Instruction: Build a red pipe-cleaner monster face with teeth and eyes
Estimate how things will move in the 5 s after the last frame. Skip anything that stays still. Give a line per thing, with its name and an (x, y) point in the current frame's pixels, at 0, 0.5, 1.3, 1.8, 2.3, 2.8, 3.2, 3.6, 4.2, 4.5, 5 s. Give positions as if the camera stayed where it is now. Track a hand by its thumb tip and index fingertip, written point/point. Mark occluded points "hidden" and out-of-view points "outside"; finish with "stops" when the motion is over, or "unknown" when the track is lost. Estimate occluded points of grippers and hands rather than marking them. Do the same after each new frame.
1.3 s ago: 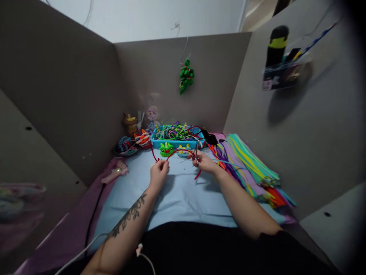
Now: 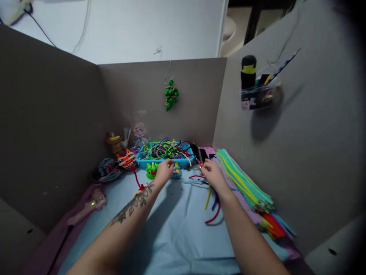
small metal scissors: (201, 163) (202, 163) (218, 154) (181, 189) (177, 196) (174, 198) (174, 200) (177, 202) (180, 214) (179, 216) (175, 213)
short red pipe cleaner: hidden hidden (169, 127) (171, 179) (172, 181) (172, 184) (172, 183) (173, 186) (174, 196) (174, 197) (176, 203)
left hand: (173, 164)/(175, 163) (182, 153)/(183, 153) (175, 138)/(175, 137) (168, 180)/(164, 178) (166, 187)/(164, 188) (168, 187)/(171, 188) (168, 188)/(170, 189) (170, 193)/(173, 187) (175, 209)/(179, 197) (173, 210)/(180, 197) (176, 212)/(182, 198)
right hand: (200, 168)/(202, 173) (198, 168)/(202, 174) (208, 161)/(207, 164) (182, 200)/(187, 193) (182, 204)/(187, 201) (181, 207)/(186, 205) (182, 207)/(188, 205) (185, 208)/(192, 205) (193, 218)/(197, 215) (194, 219)/(197, 216) (194, 215)/(196, 211)

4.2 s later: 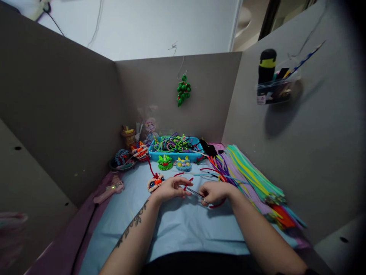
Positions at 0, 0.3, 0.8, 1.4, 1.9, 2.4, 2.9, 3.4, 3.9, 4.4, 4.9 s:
small metal scissors: (197, 194) (197, 194) (197, 188) (211, 163) (183, 185) (185, 182) stops
left hand: (188, 194)/(191, 185) (187, 195)/(192, 185) (189, 197)/(194, 186) (203, 174)/(207, 168) (155, 176)/(153, 172) (154, 178)/(151, 175) (149, 172)/(149, 167) (152, 180)/(157, 173) stops
right hand: (203, 205)/(207, 202) (205, 205)/(207, 203) (207, 200)/(207, 198) (211, 166)/(213, 170) (196, 185)/(193, 187) (195, 184)/(188, 184) (160, 169)/(156, 170) (162, 177)/(159, 178) (161, 176)/(159, 177) stops

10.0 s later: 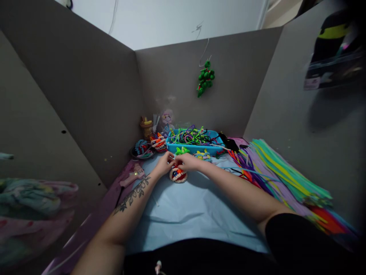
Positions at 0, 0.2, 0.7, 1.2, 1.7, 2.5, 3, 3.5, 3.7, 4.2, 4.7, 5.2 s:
left hand: (174, 163)/(174, 158) (174, 163)/(173, 158) (175, 168)/(172, 163) (175, 167)/(171, 162) (174, 162)/(173, 158) (180, 167)/(181, 166) (179, 168)/(179, 165) (178, 169)/(178, 165) (178, 169)/(177, 164) stops

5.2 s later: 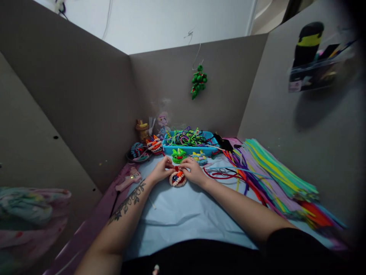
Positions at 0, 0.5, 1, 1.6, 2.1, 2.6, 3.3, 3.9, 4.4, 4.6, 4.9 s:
left hand: (175, 171)/(171, 165) (175, 170)/(170, 164) (176, 170)/(170, 164) (175, 170)/(170, 163) (173, 170)/(170, 164) (163, 165)/(161, 161) (167, 170)/(167, 166) (167, 170)/(167, 167) (164, 167)/(164, 165) (165, 166)/(166, 164) (167, 166)/(169, 164)
right hand: (182, 168)/(177, 168) (182, 172)/(176, 169) (179, 170)/(178, 170) (177, 169)/(178, 171) (177, 169)/(177, 170) (178, 171)/(174, 169) (177, 172)/(173, 170) (177, 172)/(173, 170) (175, 167)/(174, 168) stops

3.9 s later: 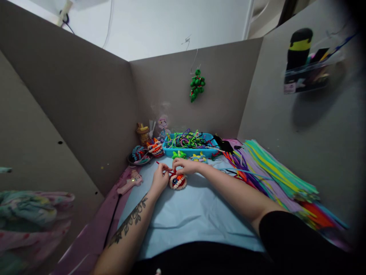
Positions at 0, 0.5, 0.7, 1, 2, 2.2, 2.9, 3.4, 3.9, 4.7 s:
left hand: (167, 172)/(168, 169) (165, 169)/(164, 168) (166, 168)/(167, 167) (168, 169)/(170, 167) (167, 171)/(170, 169) (167, 171)/(171, 169) (168, 176)/(173, 168) (169, 178)/(175, 170) (169, 176)/(175, 170) (176, 176)/(174, 165)
right hand: (177, 174)/(173, 172) (176, 169)/(175, 170) (176, 167)/(175, 169) (177, 170)/(173, 170) (180, 166)/(177, 169) (180, 166)/(176, 168) (177, 169)/(176, 169) (178, 168)/(175, 168) (177, 166)/(174, 165) (177, 168)/(174, 169)

